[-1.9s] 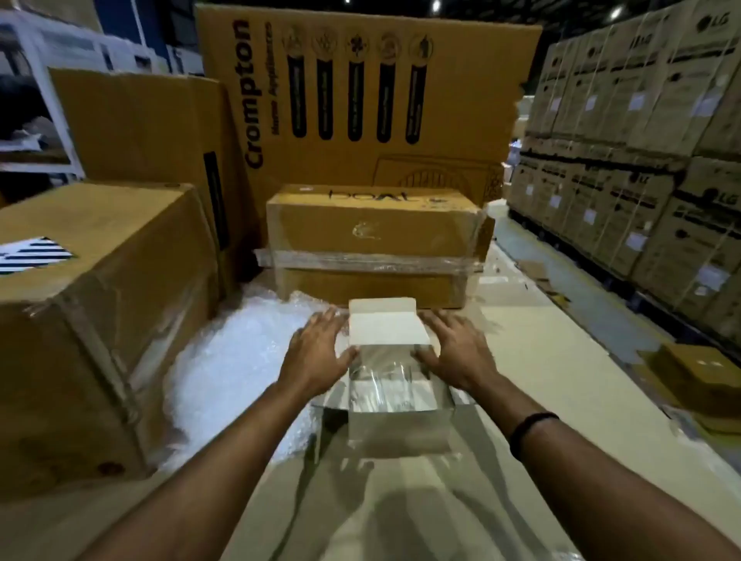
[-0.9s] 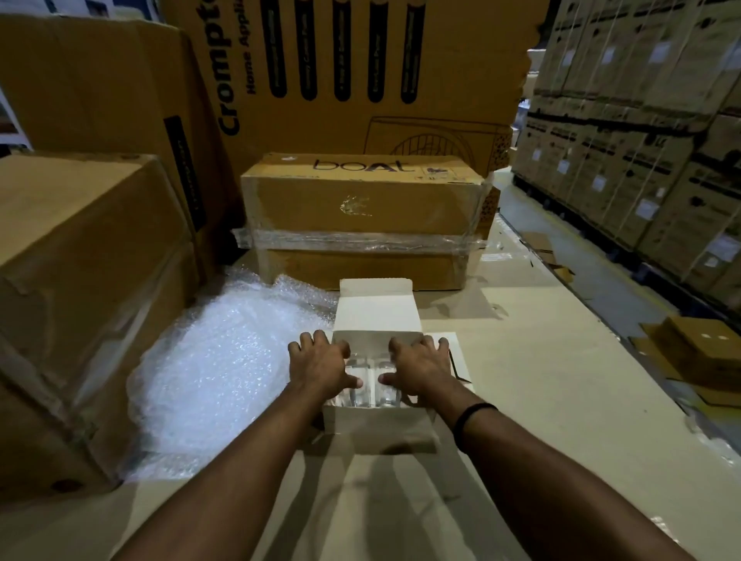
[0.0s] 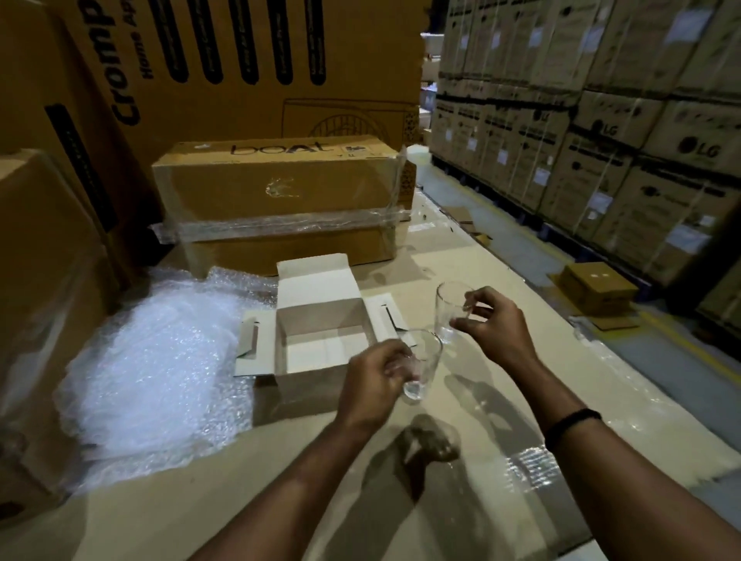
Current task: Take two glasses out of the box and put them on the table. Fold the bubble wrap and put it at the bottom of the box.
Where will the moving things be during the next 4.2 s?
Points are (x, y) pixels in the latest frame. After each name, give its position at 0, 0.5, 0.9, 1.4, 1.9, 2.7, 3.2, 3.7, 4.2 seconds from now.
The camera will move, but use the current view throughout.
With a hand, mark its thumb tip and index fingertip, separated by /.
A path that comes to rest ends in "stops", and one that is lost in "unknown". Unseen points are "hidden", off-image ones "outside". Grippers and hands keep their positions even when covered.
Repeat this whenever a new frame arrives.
clear drinking glass: (419, 364) (447, 360) stops
clear drinking glass: (452, 311) (468, 328) stops
bubble wrap sheet: hidden hidden hidden hidden hidden (182, 363) (184, 403) (157, 458) (199, 498)
left hand: (404, 374)/(414, 356) (436, 369)/(442, 358) (429, 372)/(423, 346) (297, 387)/(276, 355) (198, 343)/(206, 323) (165, 307)/(168, 305) (141, 457)/(134, 458) (48, 552)/(55, 542) (142, 524)/(119, 524)
right hand: (449, 326)/(467, 311) (473, 339)/(483, 328) (473, 317)/(473, 293) (350, 378)/(354, 340) (302, 430)/(309, 413) (307, 425)/(320, 401) (282, 370)/(272, 407) (217, 422)/(232, 401) (275, 446)/(285, 445)

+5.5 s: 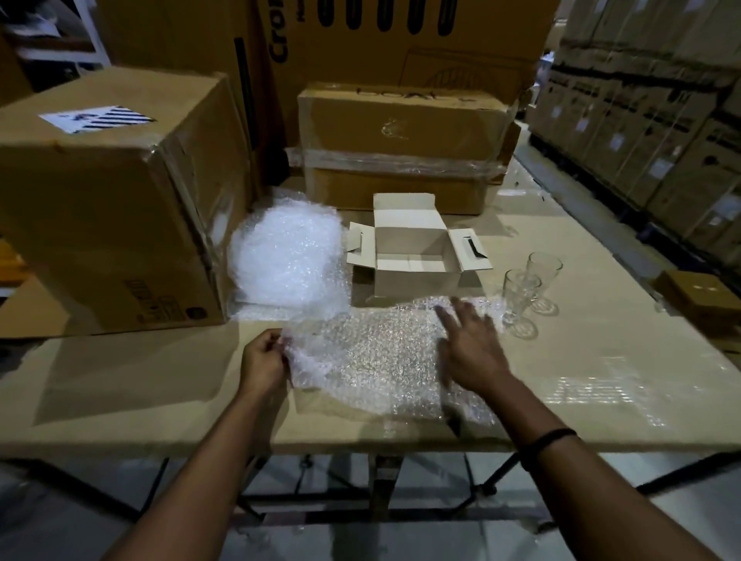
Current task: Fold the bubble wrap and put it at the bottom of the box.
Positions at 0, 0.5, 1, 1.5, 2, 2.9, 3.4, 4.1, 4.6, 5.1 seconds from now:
bubble wrap sheet: (394, 356) (392, 366) (406, 365) (421, 363) (428, 363) (409, 359) (405, 352) (381, 350) (391, 343) (436, 255)
left hand: (285, 340)/(295, 339) (303, 328)/(305, 318) (372, 364)/(381, 327) (392, 384)/(399, 341) (390, 371)/(397, 332) (362, 359)/(371, 345) (366, 356)/(371, 344) (352, 345)/(361, 330) (363, 338)/(370, 339) (384, 243)/(373, 241)
right hand: (441, 335)/(441, 298) (323, 339)/(339, 319) (414, 378)/(423, 371) (431, 357)/(448, 333) (500, 351)/(529, 346) (469, 349)/(496, 342) (462, 325)/(467, 313) (387, 358)/(397, 337) (375, 396)/(396, 349) (455, 259)/(449, 252)

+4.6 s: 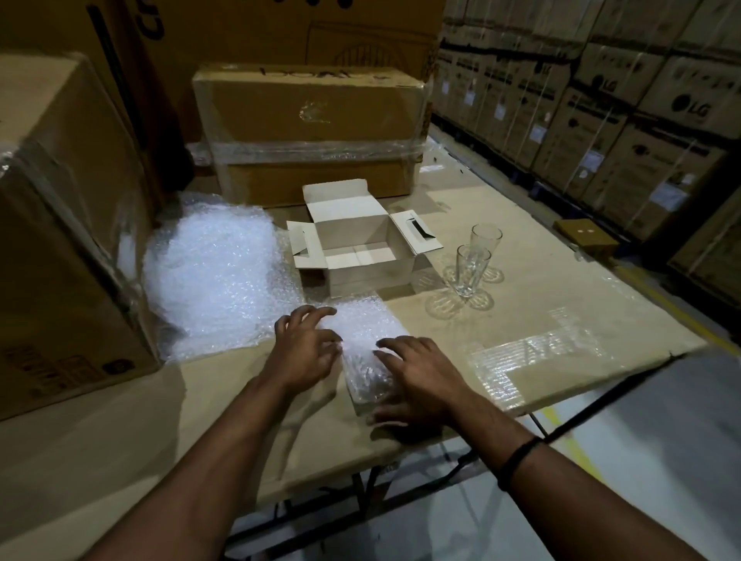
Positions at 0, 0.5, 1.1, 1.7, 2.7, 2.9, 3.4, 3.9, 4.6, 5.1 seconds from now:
bubble wrap sheet: (368, 345) (399, 243) (351, 222) (352, 237) (360, 251) (357, 255) (364, 255) (350, 255) (360, 250) (360, 250)
left hand: (337, 347)/(342, 345) (341, 240)/(323, 239) (319, 219)/(298, 202) (333, 228)/(324, 194) (337, 252)/(334, 254) (328, 268)/(323, 265) (346, 269)/(334, 267) (334, 266)/(324, 264) (301, 239)/(305, 231) (260, 297)/(264, 295)
right hand: (368, 407)/(374, 350) (419, 245)/(410, 239) (391, 221)/(391, 205) (373, 244)/(362, 216) (383, 262)/(384, 243) (374, 271)/(369, 248) (393, 263)/(393, 252) (360, 271)/(353, 250) (360, 235)/(359, 226) (335, 315)/(334, 303)

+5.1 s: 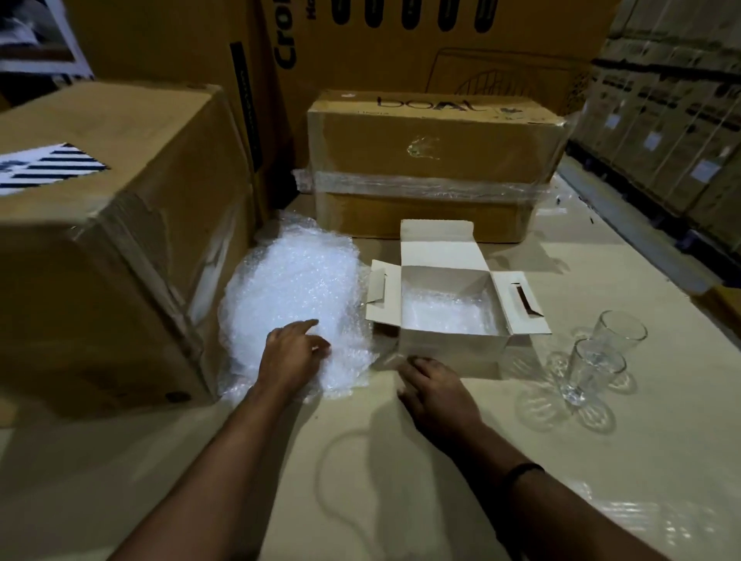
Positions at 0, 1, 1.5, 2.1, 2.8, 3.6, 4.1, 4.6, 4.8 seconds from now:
bubble wrap sheet: (307, 324) (455, 429) (443, 420) (497, 436) (505, 441) (463, 359) (454, 298) (449, 302) (447, 304)
left hand: (325, 347)/(329, 345) (388, 433)/(379, 426) (377, 402)/(373, 409) (439, 415)/(434, 385) (468, 423)/(454, 414) (408, 347)/(416, 334) (424, 293)/(412, 268) (427, 308)/(419, 273) (429, 317)/(428, 279)
right hand: (400, 390)/(402, 370) (509, 412)/(504, 406) (469, 434)/(468, 399) (536, 415)/(537, 426) (554, 440)/(569, 448) (508, 353)/(538, 357) (498, 311)/(498, 287) (478, 311)/(477, 286) (468, 334)/(459, 292)

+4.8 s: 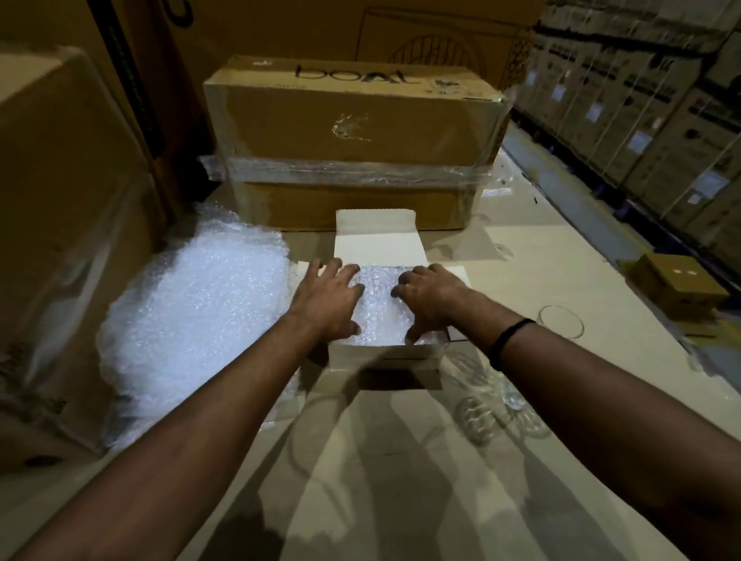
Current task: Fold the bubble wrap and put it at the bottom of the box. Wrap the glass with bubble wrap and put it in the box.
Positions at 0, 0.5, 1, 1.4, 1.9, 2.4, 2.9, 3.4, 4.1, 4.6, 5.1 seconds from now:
clear drinking glass: (515, 393) (515, 393) (515, 393) (515, 393) (515, 393) (529, 381) (470, 381) (352, 375) stops
clear drinking glass: (558, 325) (558, 325) (558, 325) (558, 325) (558, 325) (552, 333) (532, 349) (424, 369) stops
bubble wrap sheet: hidden hidden hidden hidden hidden hidden hidden hidden (216, 333) (194, 376) (241, 448)
left hand: (361, 325)/(360, 280) (358, 326)/(348, 305) (369, 319)/(350, 304) (365, 325)/(349, 299) (366, 318)/(357, 312) (523, 424)/(519, 359) (473, 398)/(463, 373) (356, 393)/(347, 364) (230, 356)/(226, 335) (232, 410)/(235, 406) (241, 515)/(262, 492)
right hand: (404, 341)/(395, 292) (429, 339)/(423, 302) (392, 315)/(398, 290) (403, 334)/(410, 296) (419, 322)/(419, 295) (569, 352)/(557, 327) (534, 371)/(544, 354) (422, 389)/(426, 367) (287, 450)/(294, 399) (290, 427)/(291, 399) (304, 434)/(299, 425)

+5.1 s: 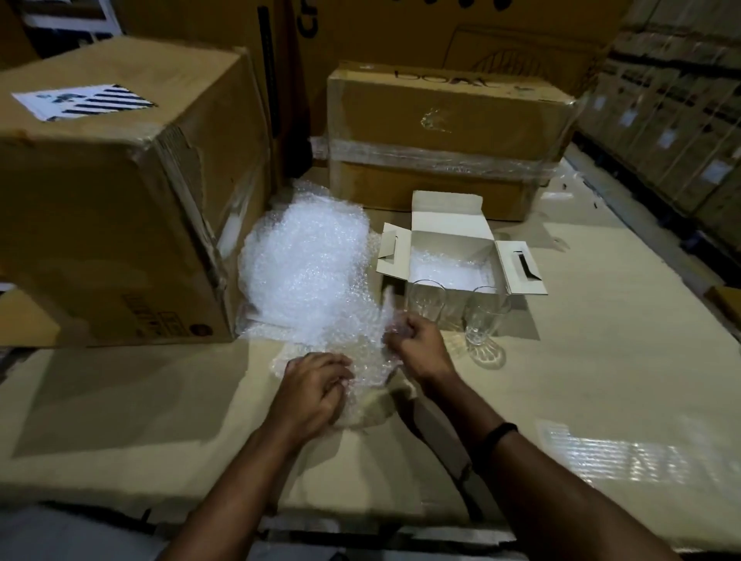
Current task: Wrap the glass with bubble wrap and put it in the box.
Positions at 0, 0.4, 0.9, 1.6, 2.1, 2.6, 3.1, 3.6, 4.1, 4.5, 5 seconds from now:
bubble wrap sheet: (342, 341) (405, 365) (396, 380) (338, 384) (338, 390) (366, 397) (397, 384) (411, 413) (411, 416) (409, 389) (396, 395)
left hand: (342, 383)/(353, 378) (384, 415)/(385, 392) (376, 396)/(374, 361) (321, 348)/(325, 334) (332, 371)/(332, 335) (339, 374)/(330, 344) (376, 366)/(347, 354) (390, 395)/(386, 322) (372, 372)/(377, 350) (373, 392)/(404, 336) (360, 384)/(374, 380)
right hand: (387, 343)/(385, 333) (442, 366)/(441, 372) (461, 394)/(433, 355) (320, 446)/(338, 379) (353, 379)/(371, 399) (392, 402)/(406, 376) (414, 401)/(409, 383) (442, 392)/(428, 365) (426, 422)/(455, 390) (461, 394)/(447, 379) (435, 413)/(429, 404)

